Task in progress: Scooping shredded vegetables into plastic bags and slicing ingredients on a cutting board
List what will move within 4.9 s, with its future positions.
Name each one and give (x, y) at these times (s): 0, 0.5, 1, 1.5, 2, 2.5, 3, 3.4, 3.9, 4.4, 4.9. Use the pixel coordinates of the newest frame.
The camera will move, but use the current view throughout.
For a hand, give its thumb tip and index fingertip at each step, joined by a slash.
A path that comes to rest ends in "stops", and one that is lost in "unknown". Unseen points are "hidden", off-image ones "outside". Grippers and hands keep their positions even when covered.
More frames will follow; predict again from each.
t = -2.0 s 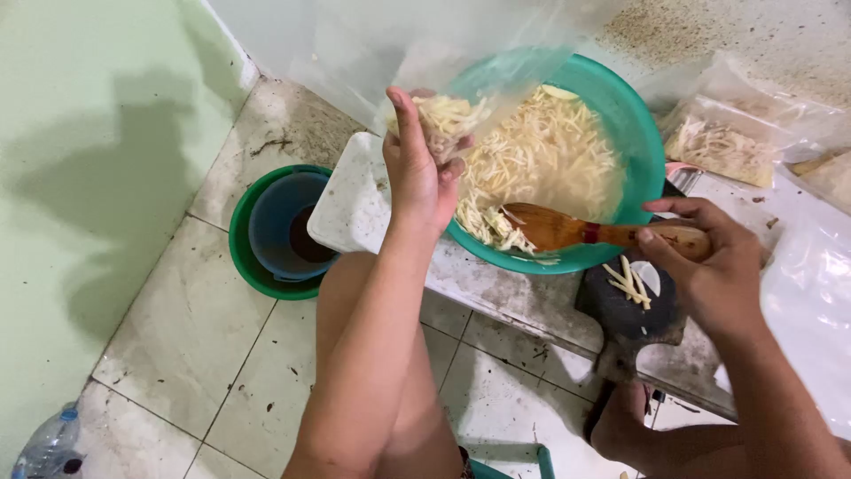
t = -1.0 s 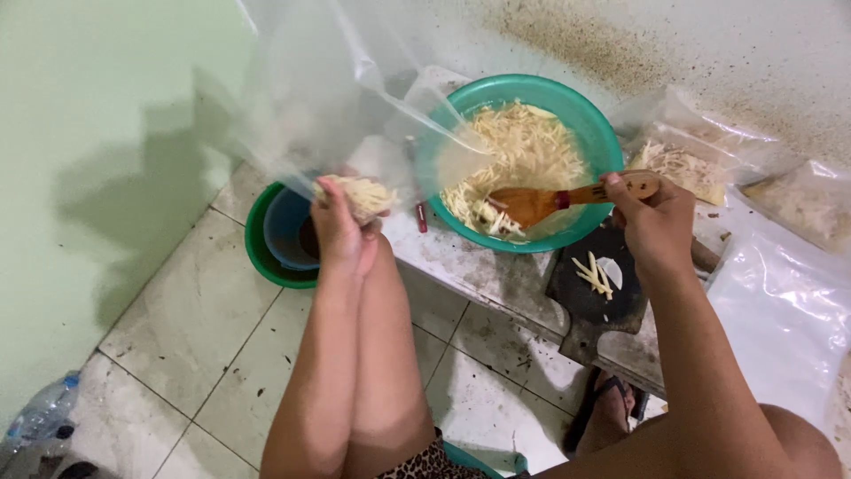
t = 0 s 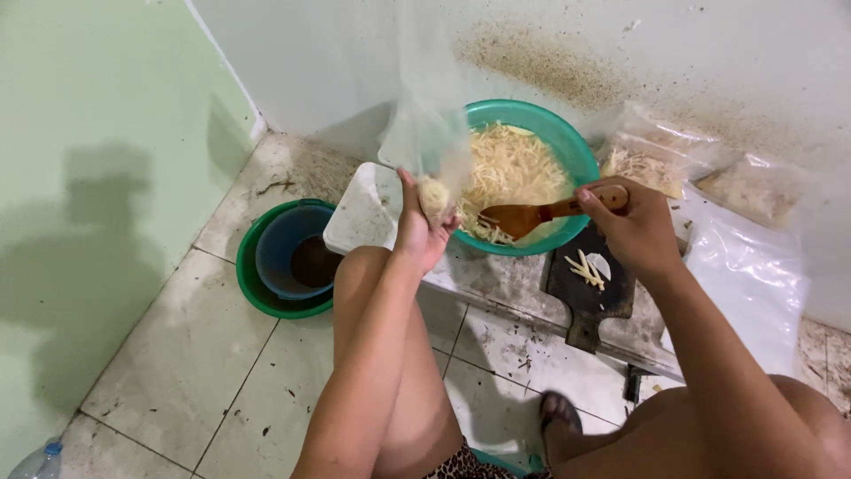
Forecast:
clear plastic bag of shredded vegetables: (431, 133) (448, 152) (449, 135) (483, 131) (449, 126) (436, 148) (450, 163) (456, 171) (449, 169) (444, 172) (452, 171)
wooden spatula: (547, 213) (557, 203) (585, 178) (615, 170) (575, 188) (561, 196) (597, 175) (636, 162) (639, 165) (646, 163) (657, 153)
left hand: (397, 167)/(440, 175) (401, 172)/(427, 158) (399, 166)/(436, 166) (399, 172)/(427, 166) (407, 179)/(444, 183) (405, 169)/(416, 181) (389, 183)/(416, 205) (396, 190)/(414, 196) (389, 189)/(410, 189) stops
right hand: (578, 193)/(580, 191) (595, 182)/(593, 188) (635, 162)/(635, 174) (665, 154)/(663, 166) (621, 167)/(615, 169) (600, 172)/(595, 173) (645, 160)/(641, 164) (689, 151)/(687, 155) (695, 148)/(695, 155) (703, 149)/(700, 155) (720, 144)/(709, 150)

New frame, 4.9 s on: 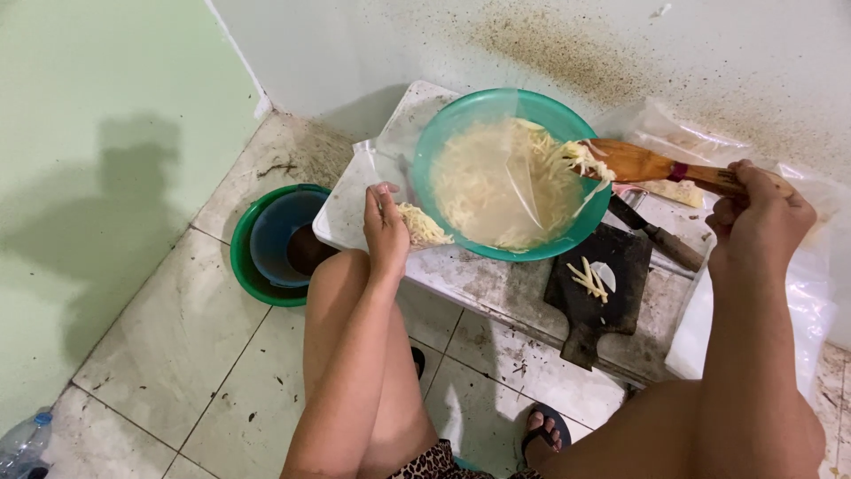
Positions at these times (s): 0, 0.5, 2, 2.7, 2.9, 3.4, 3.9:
clear plastic bag of shredded vegetables: (449, 173) (459, 172) (457, 170) (515, 164) (525, 169) (548, 180) (540, 166)
wooden spatula: (677, 170) (690, 161) (646, 171) (577, 136) (572, 163) (602, 178) (625, 188)
left hand: (381, 191)/(400, 193) (387, 184)/(402, 187) (384, 185)/(399, 184) (431, 199)/(440, 177) (431, 196)/(453, 187) (433, 210)/(464, 230) (438, 208)/(473, 202)
right hand: (749, 165)/(736, 172) (764, 168)/(746, 167) (719, 163)/(710, 163) (638, 102)/(639, 101) (624, 142)/(638, 133) (676, 180)/(687, 152) (690, 197)/(708, 156)

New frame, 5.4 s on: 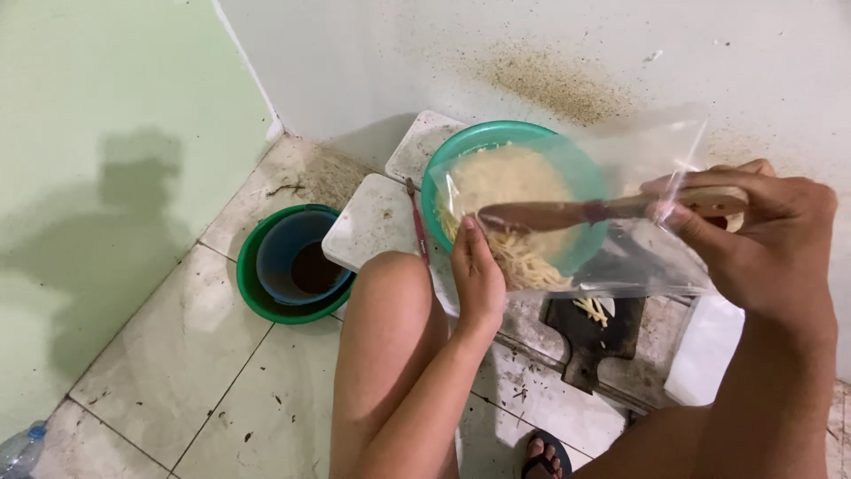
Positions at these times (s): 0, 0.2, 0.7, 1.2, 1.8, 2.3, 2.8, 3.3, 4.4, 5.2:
clear plastic bag of shredded vegetables: (565, 213) (569, 208) (560, 204) (565, 204) (534, 201) (441, 112) (490, 124) (496, 117) (506, 133) (516, 125)
wooden spatula: (601, 210) (612, 206) (595, 212) (588, 207) (672, 204) (709, 199) (603, 220) (600, 222) (602, 220) (594, 222)
left hand: (470, 224)/(499, 232) (463, 221)/(492, 234) (453, 217)/(478, 221) (455, 215)/(484, 200) (454, 218)/(465, 222) (382, 101)/(379, 111) (444, 100)/(432, 115) (453, 96)/(437, 105) (475, 120)/(449, 114) (479, 113)/(453, 115)
right hand: (659, 211)/(668, 191) (676, 208)/(683, 187) (659, 226)/(673, 200) (652, 213)/(655, 199) (767, 191)/(750, 178) (790, 202)/(772, 197) (649, 211)/(646, 211) (642, 213)/(641, 213) (634, 211)/(637, 210) (626, 216)/(629, 214)

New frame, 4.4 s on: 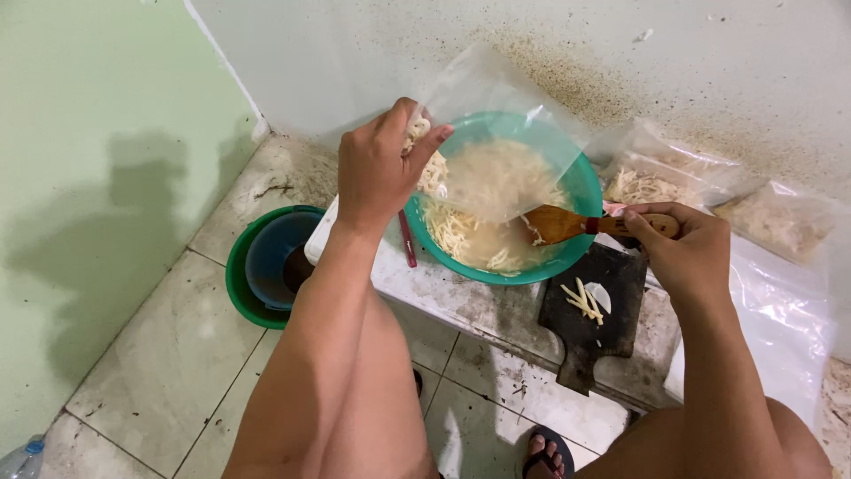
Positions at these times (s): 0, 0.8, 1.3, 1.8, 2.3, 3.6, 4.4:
clear plastic bag of shredded vegetables: (485, 140) (495, 131) (508, 130) (508, 128) (503, 125) (369, 108) (348, 89)
wooden spatula: (594, 225) (588, 228) (584, 225) (589, 223) (633, 208) (582, 189) (510, 159)
left hand: (450, 127)/(421, 121) (453, 120)/(425, 122) (462, 121)/(435, 121) (465, 126)/(438, 114) (456, 120)/(431, 119) (326, 137)/(381, 146) (325, 124)/(381, 131)
right hand: (629, 216)/(632, 214) (621, 220)/(623, 217) (614, 221)/(613, 215) (618, 218)/(622, 211) (679, 203)/(685, 202) (624, 209)/(619, 197) (552, 174)/(548, 167)

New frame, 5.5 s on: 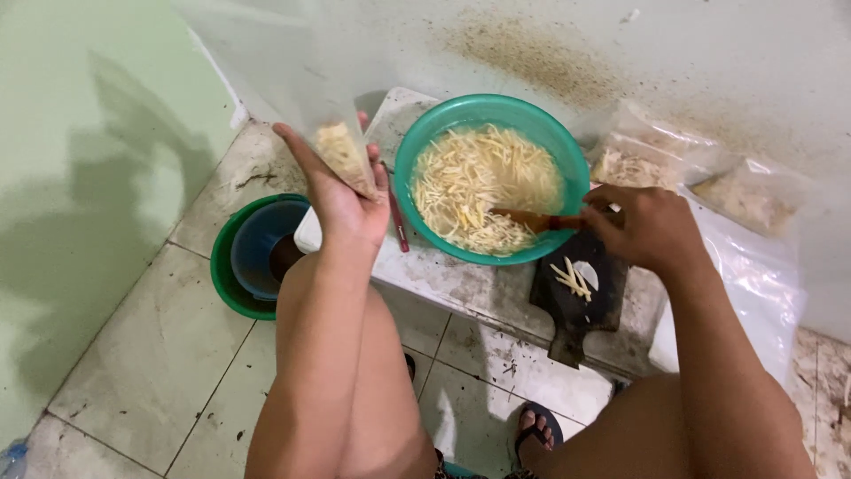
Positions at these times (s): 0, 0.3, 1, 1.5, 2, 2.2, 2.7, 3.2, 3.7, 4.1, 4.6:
clear plastic bag of shredded vegetables: (312, 100) (344, 97) (490, 154) (500, 225) (429, 204) (404, 190) (411, 181) stops
dark-handled kitchen knife: hidden (635, 240) (635, 240) (635, 240) (635, 240) (635, 240) (635, 240) (635, 240) (642, 233) (685, 228) (676, 312)
left hand: (276, 134)/(332, 114) (301, 135)/(378, 121) (424, 185)/(456, 188) (449, 277)/(467, 264) (377, 189)/(382, 193) (380, 162)/(371, 169) (412, 76)/(411, 87) (587, 305)/(576, 304) (558, 305)/(570, 294) (564, 297)/(573, 302) (547, 297)/(554, 302)
right hand: (592, 213)/(595, 200) (693, 215)/(689, 204) (625, 352)/(629, 310) (541, 263)/(543, 254) (454, 239)/(449, 233) (414, 220)/(406, 216) (491, 256)/(483, 264) (644, 255)/(659, 232) (632, 249)/(642, 236) (684, 267)/(686, 267) (678, 363)/(675, 354)

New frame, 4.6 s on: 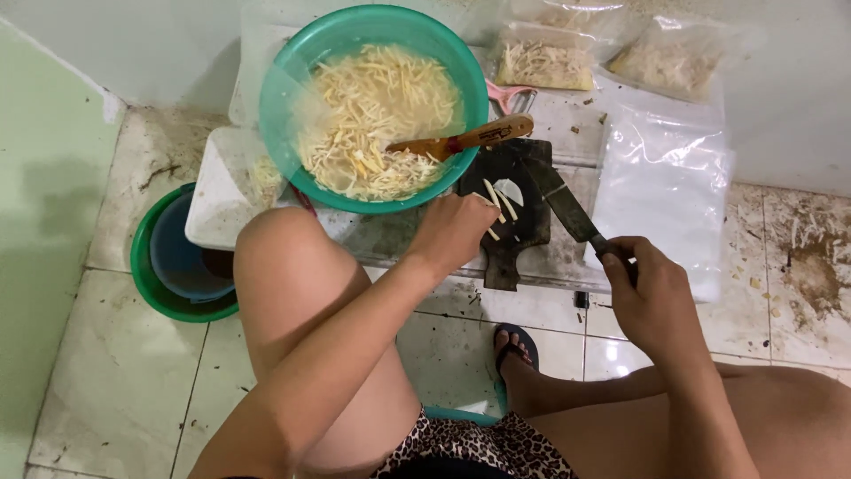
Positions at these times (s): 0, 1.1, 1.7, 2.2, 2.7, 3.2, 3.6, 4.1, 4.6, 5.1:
dark-handled kitchen knife: (574, 217) (571, 240) (575, 261) (545, 245) (518, 244) stops
left hand: (466, 224)/(476, 228) (465, 223)/(476, 218) (466, 218)/(478, 214) (443, 249)/(438, 227) (473, 278)/(462, 220) stops
right hand: (609, 261)/(607, 251) (599, 274)/(602, 266) (602, 288)/(617, 275) (575, 276)/(584, 259) (547, 272)/(560, 258) stops

